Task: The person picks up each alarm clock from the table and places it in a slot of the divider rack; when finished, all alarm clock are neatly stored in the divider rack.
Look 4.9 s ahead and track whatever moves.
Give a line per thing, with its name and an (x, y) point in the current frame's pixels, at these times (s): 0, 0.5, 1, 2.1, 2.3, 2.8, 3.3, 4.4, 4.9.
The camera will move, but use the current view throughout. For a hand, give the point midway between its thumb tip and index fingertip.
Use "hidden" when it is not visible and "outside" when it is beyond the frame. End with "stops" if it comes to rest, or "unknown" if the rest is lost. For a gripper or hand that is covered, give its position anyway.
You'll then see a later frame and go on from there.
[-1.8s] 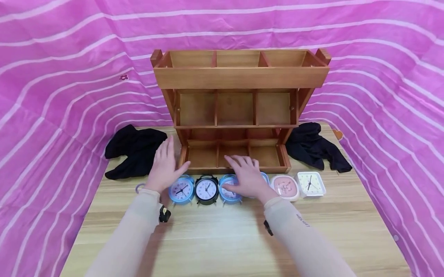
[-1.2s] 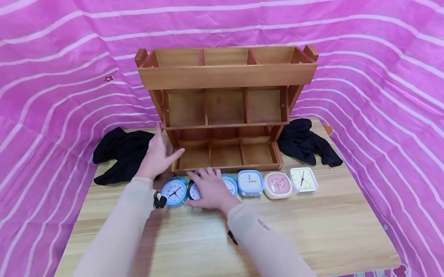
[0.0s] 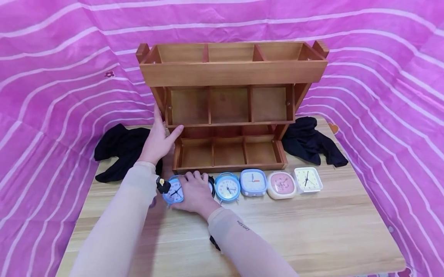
round blue alarm clock: (174, 192) (173, 193) (168, 194) (193, 159) (196, 155) stops
right hand: (170, 194) (168, 196) (164, 195) (190, 159) (192, 155) (194, 153) stops

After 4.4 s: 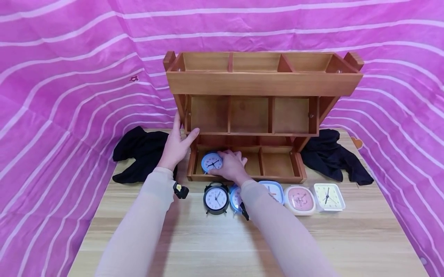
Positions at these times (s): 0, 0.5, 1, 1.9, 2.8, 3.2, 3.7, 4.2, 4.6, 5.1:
round black alarm clock: (216, 199) (216, 199) (216, 199) (216, 199) (216, 199) (215, 196) (221, 185) (232, 171) (239, 165) (244, 160)
right hand: (209, 162) (213, 162) (215, 178) (211, 201) (211, 202) (210, 198) (216, 186) (227, 172) (234, 167) (239, 160)

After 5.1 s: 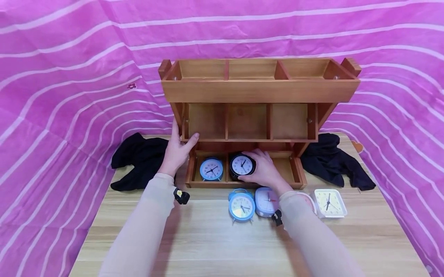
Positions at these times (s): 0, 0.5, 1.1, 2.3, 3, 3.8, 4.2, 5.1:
right hand: (238, 166) (240, 168) (240, 169) (240, 169) (238, 180) (237, 205) stops

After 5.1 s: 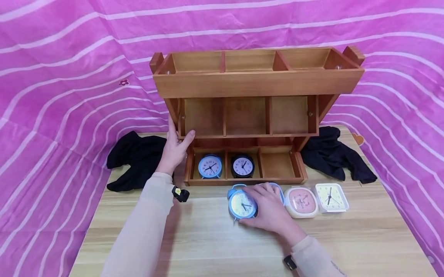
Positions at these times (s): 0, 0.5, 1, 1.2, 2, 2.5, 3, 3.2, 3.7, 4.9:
light blue twin-bell alarm clock: (243, 204) (249, 194) (265, 180) (269, 176) (281, 163) stops
right hand: (238, 206) (246, 195) (261, 181) (266, 177) (278, 164) (277, 163) (276, 164) (276, 165) (276, 164) (268, 199)

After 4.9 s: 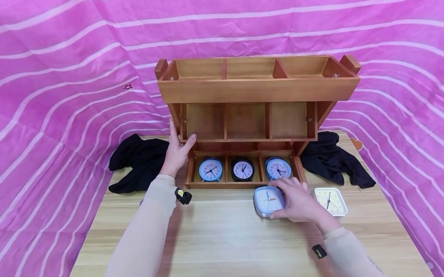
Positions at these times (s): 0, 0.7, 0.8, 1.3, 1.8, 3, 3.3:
square pale blue alarm clock: (268, 201) (267, 208) (266, 208) (263, 201) (249, 165) (207, 123) (206, 121)
right hand: (267, 202) (266, 211) (265, 211) (261, 203) (248, 167) (205, 123) (203, 121)

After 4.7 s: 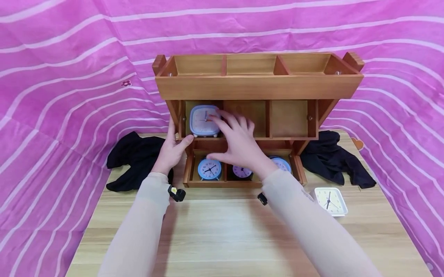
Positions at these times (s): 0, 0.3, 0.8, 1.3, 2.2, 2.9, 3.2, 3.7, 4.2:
pink and cream alarm clock: hidden hidden (298, 207) (298, 206) (298, 205) (286, 168) (272, 144) (250, 124) (249, 121)
right hand: (205, 137) (228, 156) (265, 185) (292, 208) (293, 208) (280, 173) (264, 149) (244, 127) (241, 122)

